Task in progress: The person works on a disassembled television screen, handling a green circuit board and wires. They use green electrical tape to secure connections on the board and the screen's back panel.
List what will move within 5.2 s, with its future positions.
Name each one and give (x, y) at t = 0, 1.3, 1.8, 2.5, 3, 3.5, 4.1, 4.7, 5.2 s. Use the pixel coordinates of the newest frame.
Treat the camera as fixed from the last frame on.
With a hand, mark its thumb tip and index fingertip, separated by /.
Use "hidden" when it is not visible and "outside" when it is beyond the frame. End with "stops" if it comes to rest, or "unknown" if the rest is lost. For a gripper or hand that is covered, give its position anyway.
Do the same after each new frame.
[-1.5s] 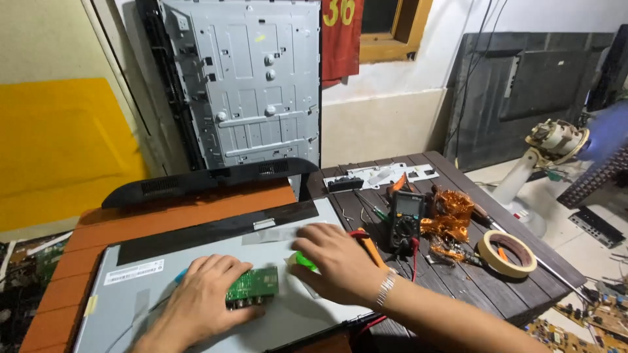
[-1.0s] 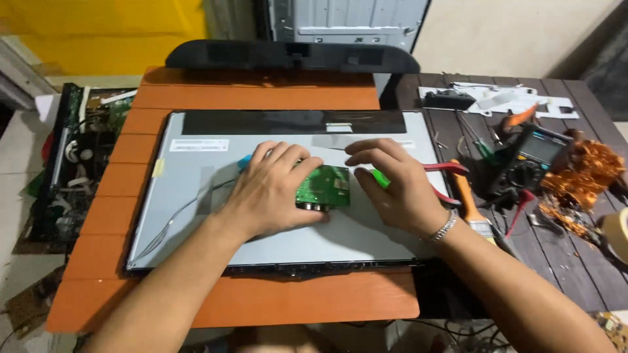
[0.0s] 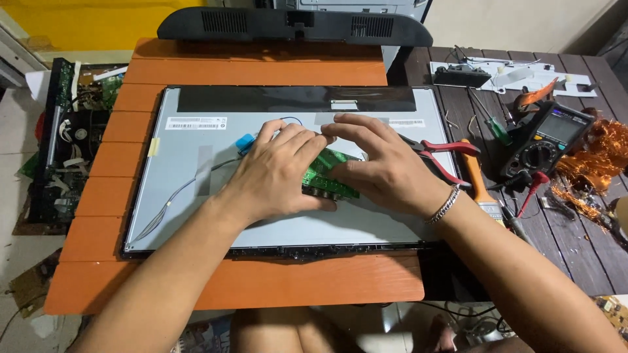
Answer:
left hand: (343, 212)/(324, 149) (342, 213)/(323, 152) (342, 212)/(322, 154) (337, 206)/(326, 147) (332, 207)/(325, 145) (335, 204)/(328, 145) (336, 205)/(329, 144) (338, 203)/(330, 144) (340, 207)/(334, 137)
right hand: (335, 172)/(329, 174) (336, 173)/(333, 173) (335, 172)/(332, 175) (337, 177)/(333, 174) (338, 176)/(339, 177) (334, 182)/(339, 168) (346, 180)/(342, 169) (340, 178)/(344, 161) (338, 181)/(346, 159)

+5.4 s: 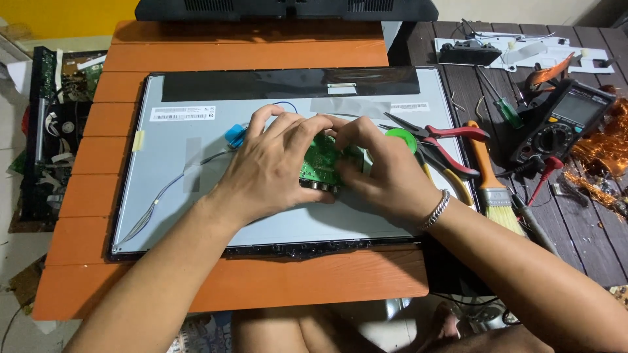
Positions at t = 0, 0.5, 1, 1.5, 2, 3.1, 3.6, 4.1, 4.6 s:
green circuit board: (328, 163) (328, 164) (330, 169) (327, 167) (320, 168) (320, 168) (324, 170) (338, 143) (340, 137)
left hand: (338, 200)/(331, 125) (337, 199)/(334, 122) (336, 206)/(330, 123) (338, 206)/(330, 128) (327, 170)/(315, 113) (266, 101)/(265, 94) (259, 207)/(258, 182) (242, 196)/(236, 165) (219, 185)/(222, 181)
right hand: (344, 168)/(344, 150) (341, 164)/(344, 144) (360, 133)/(361, 103) (424, 135)/(429, 133) (431, 134)/(431, 139) (404, 165)/(405, 155) (341, 207)/(334, 156) (347, 173)/(360, 134) (344, 172)/(366, 139)

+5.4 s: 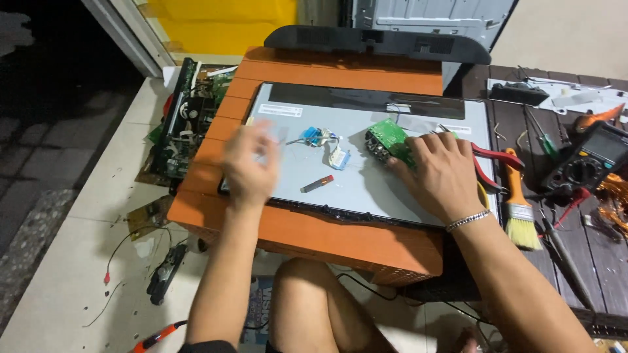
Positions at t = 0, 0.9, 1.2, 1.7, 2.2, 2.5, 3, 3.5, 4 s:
left hand: (269, 136)/(274, 139) (375, 147)/(374, 146) (390, 128)/(388, 127) (359, 107)/(358, 110) (364, 112)/(359, 119) (366, 112)/(361, 116) (384, 121)/(377, 122) (400, 141)/(401, 139) (370, 115)/(370, 119)
right hand: (392, 162)/(409, 144) (412, 145)/(405, 120) (415, 140)/(421, 146) (391, 164)/(411, 135) (390, 164)/(413, 141) (394, 170)/(396, 147) (427, 135)/(427, 123) (415, 141)/(416, 145) (386, 183)/(397, 150)

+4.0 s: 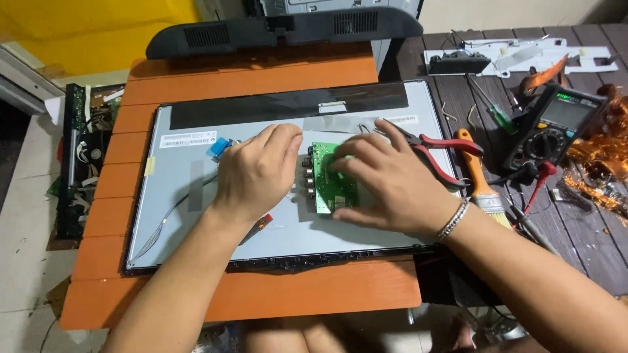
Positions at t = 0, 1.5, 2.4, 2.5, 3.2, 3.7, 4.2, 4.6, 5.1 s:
long black cover strip: (289, 105) (289, 105) (275, 108) (275, 106) (278, 106) (265, 80) (267, 80) (279, 84) (288, 79)
left hand: (292, 136)/(293, 142) (289, 133)/(292, 131) (301, 150)/(293, 142) (304, 151)/(291, 143) (305, 154)/(292, 142) (307, 155)/(296, 147) (285, 136)/(282, 113) (260, 141)/(274, 115) (280, 127)/(285, 119)
right hand: (331, 219)/(336, 172) (366, 180)/(369, 167) (359, 109)/(343, 105) (354, 113)/(336, 109) (336, 105)/(337, 94) (334, 62)/(341, 47) (350, 73)/(333, 71) (360, 77)/(344, 53) outside

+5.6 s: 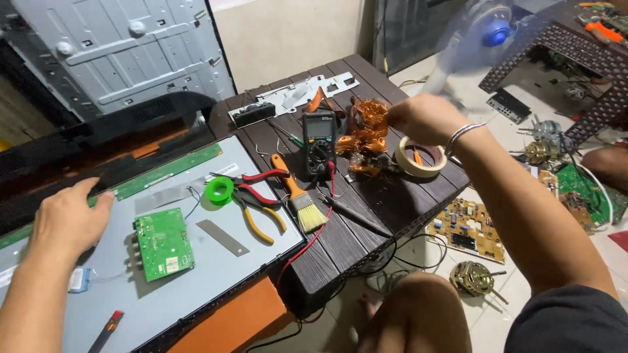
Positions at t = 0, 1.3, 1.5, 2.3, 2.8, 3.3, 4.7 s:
masking tape roll: (420, 157) (429, 119) (299, 91) (158, 144) (143, 147) (148, 144) (148, 144)
long black cover strip: (113, 172) (101, 181) (108, 178) (96, 180) (91, 180) (103, 178) (103, 178)
left hand: (108, 195)/(95, 180) (108, 192)/(106, 192) (110, 187)/(105, 193) (106, 194)/(94, 187) (98, 196)/(84, 177) (123, 190)/(136, 191) (129, 211)/(136, 214)
right hand: (389, 123)/(385, 126) (438, 117)/(432, 110) (336, 100)/(335, 86) (171, 125)/(178, 118) (145, 143)/(162, 139) (151, 172)/(141, 168) (163, 204)/(164, 199)

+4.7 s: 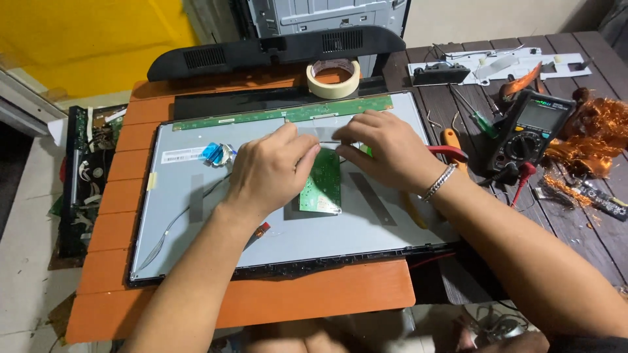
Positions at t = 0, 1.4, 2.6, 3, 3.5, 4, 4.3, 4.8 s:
flat metal knife blade: (373, 199) (370, 201) (364, 195) (362, 193) stops
left hand: (313, 143)/(314, 147) (315, 150)/(316, 154) (340, 178)/(336, 188) (325, 173)/(318, 188) (320, 172)/(311, 188) stops
right hand: (338, 147)/(340, 143) (364, 192)/(363, 180) (382, 202)/(387, 199) (383, 203)/(385, 197) (382, 201)/(383, 191) (382, 201)/(382, 186) stops

